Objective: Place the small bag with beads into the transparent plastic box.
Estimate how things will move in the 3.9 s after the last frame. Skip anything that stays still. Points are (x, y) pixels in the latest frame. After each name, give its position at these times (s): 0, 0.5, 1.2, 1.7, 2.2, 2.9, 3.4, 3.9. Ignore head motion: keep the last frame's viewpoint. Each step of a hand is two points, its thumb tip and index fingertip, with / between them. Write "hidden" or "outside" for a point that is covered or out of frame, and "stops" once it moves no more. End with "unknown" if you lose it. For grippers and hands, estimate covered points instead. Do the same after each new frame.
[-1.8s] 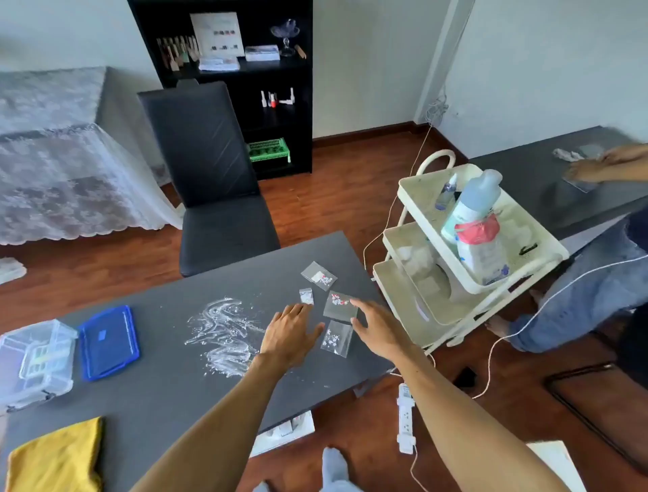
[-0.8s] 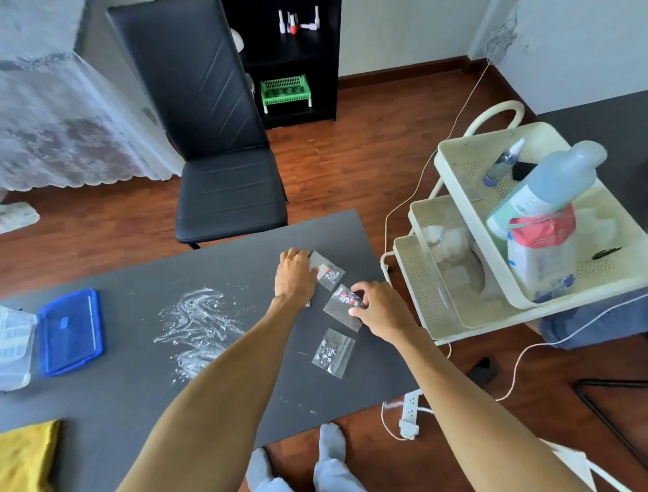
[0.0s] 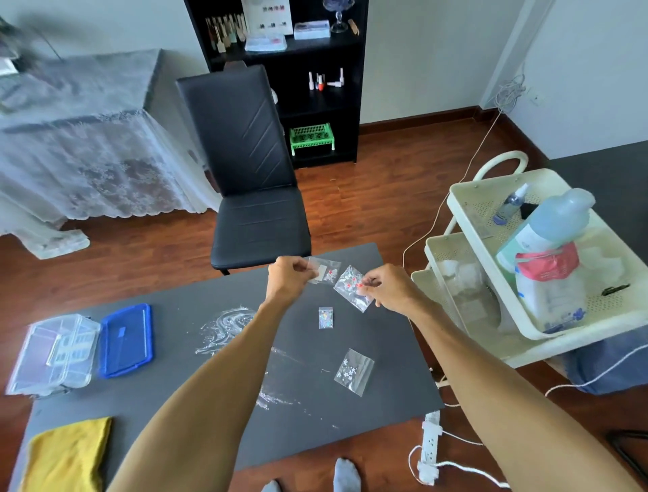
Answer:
small bead bag with white label: (324, 271) (222, 284) (34, 343) outside (8, 352) (37, 355) hidden hidden
small bag of red beads: (354, 288) (279, 278) (96, 322) (32, 355) (28, 341) (34, 348) (35, 352) hidden
left hand: (316, 275)/(314, 275) (205, 299)/(211, 303) (19, 355)/(10, 360) outside outside (15, 365)/(23, 365) (24, 378)/(39, 366) (24, 391)/(32, 374)
right hand: (358, 290)/(363, 292) (289, 273)/(289, 280) (103, 310)/(107, 314) (32, 337)/(30, 340) (56, 334)/(41, 338) (44, 339)/(46, 342) (47, 354)/(54, 361) (74, 367)/(62, 357)

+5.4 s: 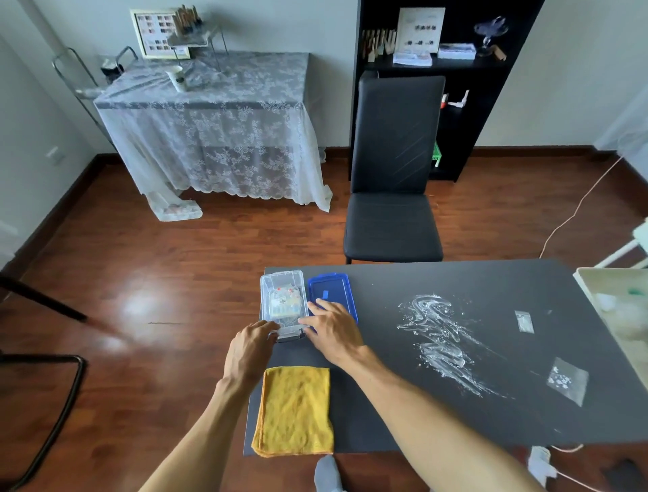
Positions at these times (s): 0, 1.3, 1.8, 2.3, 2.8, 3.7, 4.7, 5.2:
tiny bag of white beads: (524, 322) (524, 322) (524, 322) (524, 322) (524, 322) (527, 326) (538, 312) (549, 324)
small bag of silver beads: (568, 380) (568, 380) (568, 380) (568, 380) (568, 380) (569, 368) (570, 360) (566, 361)
transparent plastic box: (285, 302) (376, 357) (381, 366) stops
left hand: (274, 335)/(279, 327) (377, 398)/(377, 395) (400, 411)/(384, 386) (549, 353)/(536, 338) (533, 316)/(529, 305) (525, 323)/(529, 322) (544, 316)/(543, 312) (551, 327)/(550, 329)
right hand: (305, 325)/(300, 316) (409, 386)/(400, 372) (461, 390)/(448, 374) (578, 365)/(572, 354) (579, 370)/(578, 351) (584, 375)/(582, 352) (582, 356)/(576, 330) (569, 355)/(558, 332)

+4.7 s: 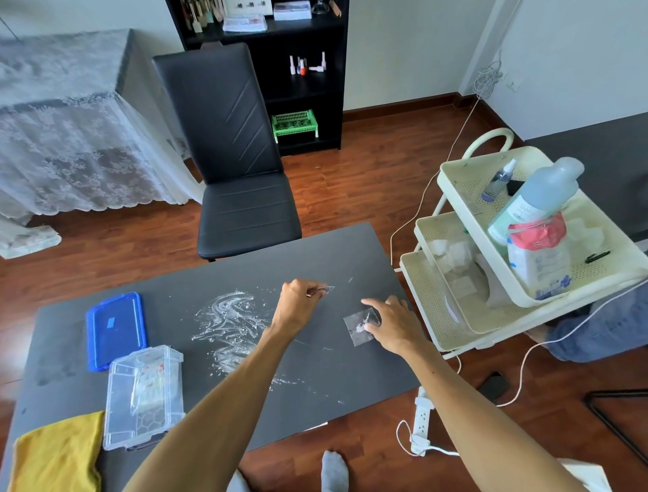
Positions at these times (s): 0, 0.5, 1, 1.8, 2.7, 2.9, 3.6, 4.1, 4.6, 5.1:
tiny bag of white beads: (323, 289) (330, 300) (327, 299) (339, 314) (181, 325) (123, 371) hidden hidden hidden hidden
small bag of silver beads: (360, 327) (358, 329) (359, 324) (360, 326) (205, 313) (144, 360) (127, 403) hidden hidden hidden
left hand: (323, 293)/(325, 288) (328, 303)/(325, 306) (325, 302)/(324, 300) (337, 314)/(338, 313) (166, 341)/(170, 342) (106, 397)/(116, 391) (125, 413)/(130, 410) (115, 424)/(112, 399) (122, 447)/(103, 399) (55, 402)/(60, 382)
right hand: (367, 321)/(364, 296) (355, 323)/(349, 302) (354, 319)/(349, 300) (366, 336)/(375, 337) (224, 326)/(220, 322) (166, 372)/(165, 370) (154, 401)/(156, 402) (136, 396)/(156, 396) (136, 406)/(153, 397) (142, 358)/(148, 341)

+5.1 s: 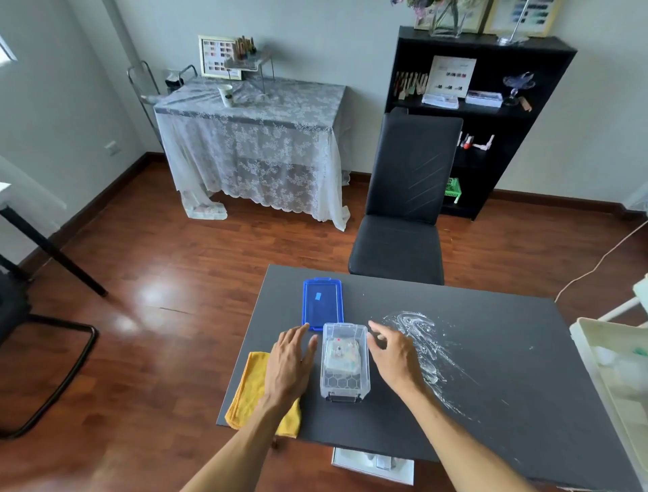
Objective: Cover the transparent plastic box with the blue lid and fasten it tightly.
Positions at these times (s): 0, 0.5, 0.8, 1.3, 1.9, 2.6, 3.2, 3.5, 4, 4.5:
blue plastic lid: (323, 303) (323, 303) (323, 302) (325, 274) (343, 295) (347, 361) (345, 355) (342, 356) (339, 349) (338, 345)
left hand: (316, 337)/(307, 325) (310, 311)/(307, 305) (303, 313)/(307, 309) (307, 292)/(306, 273) (311, 297)/(326, 296) (330, 378)/(326, 347) (323, 366)/(322, 336) (319, 373)/(320, 342) (301, 357)/(321, 321) (343, 368)/(327, 332)
right hand: (369, 334)/(369, 323) (345, 308)/(346, 303) (342, 309)/(339, 308) (349, 283)/(345, 273) (387, 289)/(369, 285) (355, 375)/(367, 342) (351, 368)/(364, 338) (348, 371)/(358, 338) (348, 371)/(353, 342) (369, 361)/(359, 350)

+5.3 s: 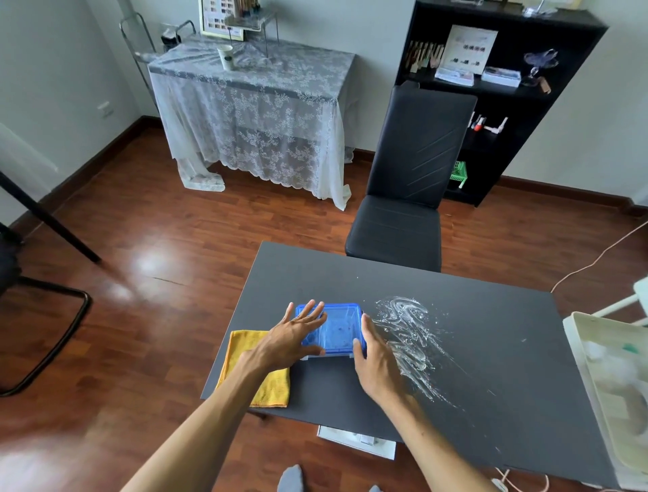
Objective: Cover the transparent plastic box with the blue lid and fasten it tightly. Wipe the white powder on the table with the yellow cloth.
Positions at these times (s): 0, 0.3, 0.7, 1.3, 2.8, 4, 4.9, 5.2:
transparent plastic box: (330, 336) (329, 336) (324, 336) (325, 333) (325, 333) (286, 264) (283, 256) (283, 256)
blue plastic lid: (330, 328) (328, 328) (324, 327) (322, 327) (324, 325) (285, 256) (283, 248) (283, 248)
left hand: (325, 348)/(325, 309) (325, 347)/(326, 309) (293, 360)/(286, 330) (295, 358)/(289, 335) (294, 355)/(296, 336) (274, 277)/(264, 251) (244, 311)/(238, 283) (242, 347)/(238, 324)
right hand: (357, 340)/(366, 317) (350, 341)/(363, 323) (340, 345)/(360, 326) (337, 344)/(357, 315) (339, 349)/(354, 320) (301, 268)/(319, 246) (286, 311)/(292, 286) (274, 342)/(282, 320)

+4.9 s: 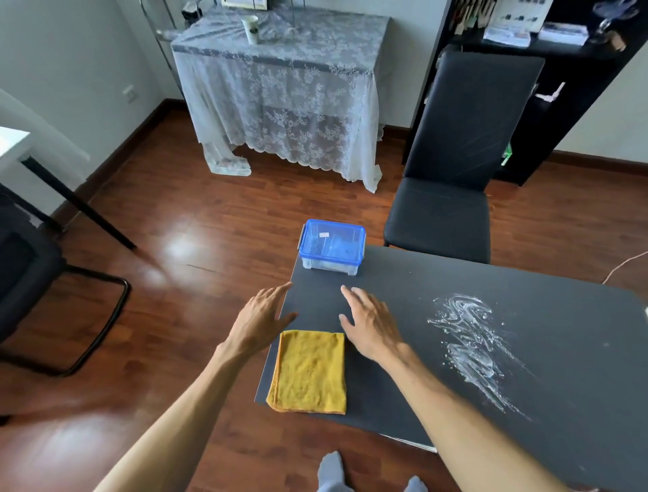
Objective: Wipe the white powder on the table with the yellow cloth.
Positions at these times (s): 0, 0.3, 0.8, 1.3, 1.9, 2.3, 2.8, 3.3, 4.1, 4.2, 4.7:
yellow cloth: (309, 371) (309, 374) (325, 379) (462, 401) (519, 384) (501, 376) (521, 354) (498, 363) (522, 347) (571, 348) (420, 294)
left hand: (296, 312)/(288, 281) (295, 349)/(288, 324) (314, 350)/(314, 344) (435, 366)/(434, 365) (473, 352)/(480, 348) (427, 351)/(417, 326) (412, 333)/(395, 305) (400, 332)/(393, 304) (387, 320)/(382, 296) (388, 320)/(382, 296) (377, 315)/(366, 291)
right hand: (341, 313)/(345, 284) (329, 344)/(334, 320) (351, 360)/(353, 353) (481, 375)/(485, 384) (529, 361)/(522, 353) (477, 368)/(477, 339) (495, 354)/(506, 326) (473, 379)/(472, 341) (509, 361)/(499, 328) (553, 359)/(547, 324) (398, 310)/(392, 283)

